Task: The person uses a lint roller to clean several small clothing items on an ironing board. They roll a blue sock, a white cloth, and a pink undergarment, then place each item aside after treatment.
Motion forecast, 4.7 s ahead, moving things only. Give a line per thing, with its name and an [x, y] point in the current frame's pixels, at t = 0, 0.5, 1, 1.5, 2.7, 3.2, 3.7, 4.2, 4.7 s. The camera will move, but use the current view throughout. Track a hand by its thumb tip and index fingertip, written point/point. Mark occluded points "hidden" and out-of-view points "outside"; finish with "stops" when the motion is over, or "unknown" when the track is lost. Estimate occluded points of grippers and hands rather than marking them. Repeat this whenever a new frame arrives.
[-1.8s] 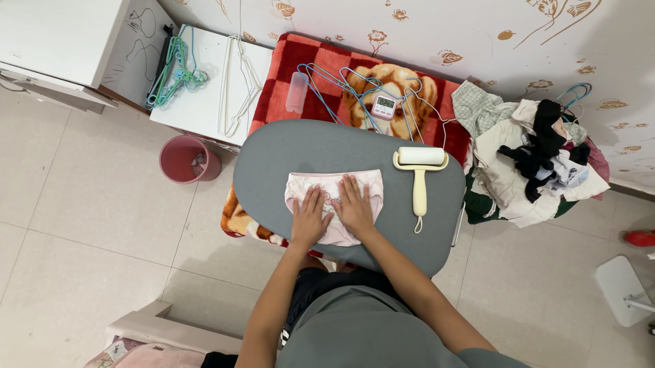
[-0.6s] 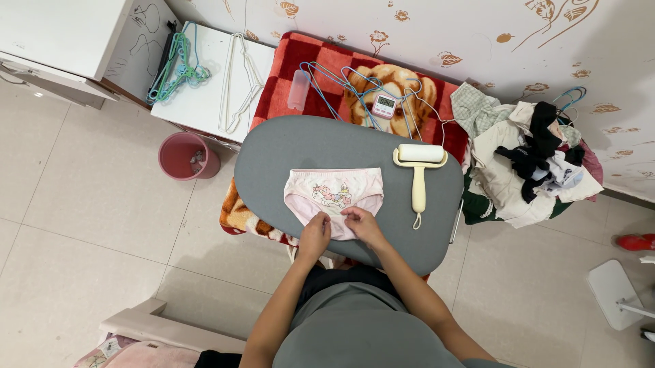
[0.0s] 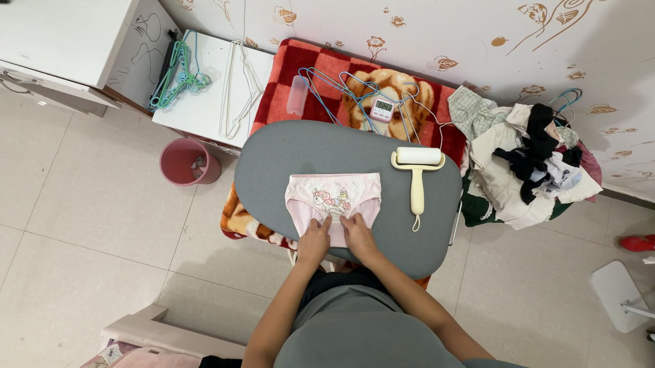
cream-handled lint roller: [418, 172] [418, 172] [422, 170] [366, 193] [316, 163] [315, 192] [331, 183] [359, 175] [351, 193]
left hand: [325, 234]/[330, 216] [332, 235]/[336, 216] [355, 227]/[353, 204] [343, 232]/[344, 217] [301, 212]/[301, 205] [282, 200]/[282, 195] [281, 204]/[282, 190] [280, 204]/[282, 189] [313, 201]/[308, 184]
right hand: [345, 229]/[340, 217] [366, 211]/[368, 206] [414, 179]/[425, 176] [375, 209]/[373, 192] [329, 172]/[324, 158] [314, 186]/[320, 184] [332, 178]/[341, 176] [360, 158]/[366, 164] [356, 177]/[365, 187]

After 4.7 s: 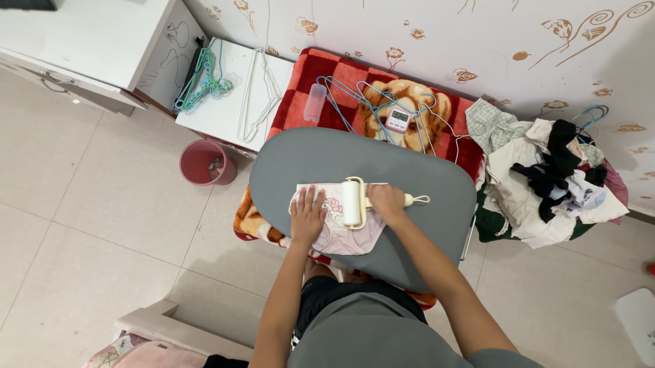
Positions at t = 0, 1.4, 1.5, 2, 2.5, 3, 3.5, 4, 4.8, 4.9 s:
pink underwear with unicorn print: [337, 216] [337, 216] [337, 216] [336, 215] [358, 210] [349, 226] [353, 217] [350, 219] [353, 207] [353, 207]
cream-handled lint roller: [363, 202] [379, 236] [389, 235] [351, 205] [337, 190] [367, 187] [437, 193] [396, 189] [398, 177] [383, 184]
left hand: [325, 208]/[322, 191] [327, 250]/[324, 221] [327, 250]/[324, 221] [299, 208]/[289, 198] [314, 219]/[319, 203] [332, 224]/[337, 209] [296, 224]/[299, 222] [306, 197]/[300, 192] [298, 201]/[301, 189] [304, 207]/[303, 191]
right hand: [368, 186]/[377, 197] [386, 240]/[389, 238] [396, 239]/[398, 238] [345, 223]/[345, 209] [322, 208]/[331, 204] [357, 216]/[349, 201] [418, 215]/[414, 186] [397, 199]/[395, 190] [403, 186]/[406, 177] [390, 199]/[389, 181]

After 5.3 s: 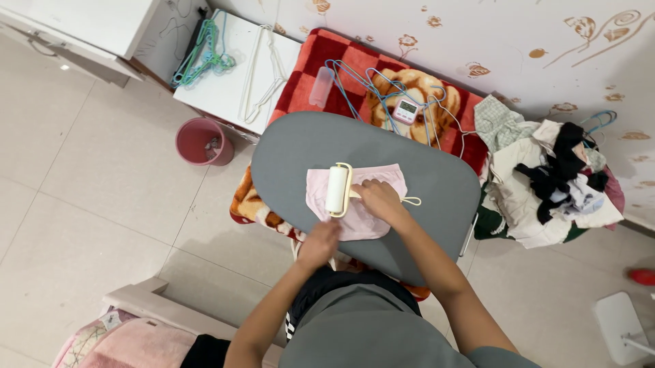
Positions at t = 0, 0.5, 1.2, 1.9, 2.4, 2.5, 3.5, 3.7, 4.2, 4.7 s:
pink underwear with unicorn print: [354, 204] [354, 204] [354, 204] [354, 204] [354, 204] [354, 204] [365, 205] [370, 179] [366, 200] [367, 211]
cream-handled lint roller: [348, 191] [312, 189] [354, 208] [418, 189] [469, 192] stops
left hand: [337, 237]/[339, 229] [347, 242]/[351, 228] [323, 207]/[320, 191] [351, 209]/[344, 185] [361, 208]/[354, 184] [352, 198]/[348, 182] [320, 189]/[319, 182] [313, 175]/[314, 169] [305, 188]/[302, 185] [306, 191]/[300, 187]
right hand: [360, 202]/[353, 187] [325, 191]/[323, 184] [361, 211]/[366, 206] [414, 194]/[421, 194] [457, 200]/[463, 197] [454, 203]/[465, 195] [403, 177]/[408, 174] [421, 166]/[428, 162] [426, 181]/[428, 170] [429, 186]/[431, 181]

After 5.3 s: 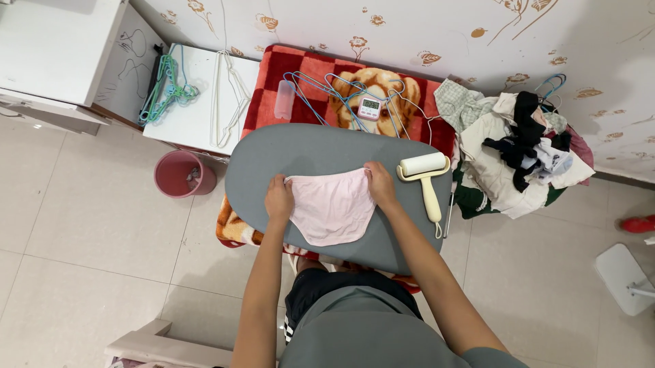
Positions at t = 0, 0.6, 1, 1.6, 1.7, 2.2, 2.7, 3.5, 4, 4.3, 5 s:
pink underwear with unicorn print: [331, 205] [333, 207] [319, 207] [315, 205] [316, 206] [325, 211] [324, 210] stops
left hand: [290, 181]/[284, 179] [298, 177]/[295, 169] [353, 208]/[351, 188] [344, 226]/[342, 219] [343, 225]/[340, 220] [330, 189]/[327, 183] [326, 191]/[329, 183] [356, 210]/[354, 181] [286, 192]/[286, 187] [290, 193]/[289, 185] [293, 202]/[286, 180]
right hand: [366, 171]/[366, 166] [363, 173]/[368, 164] [361, 186]/[356, 179] [324, 196]/[324, 187] [324, 194]/[319, 185] [351, 185]/[349, 179] [345, 197]/[346, 185] [347, 245]/[349, 231] [321, 188]/[318, 180] [299, 194]/[299, 178] [295, 221]/[296, 181]

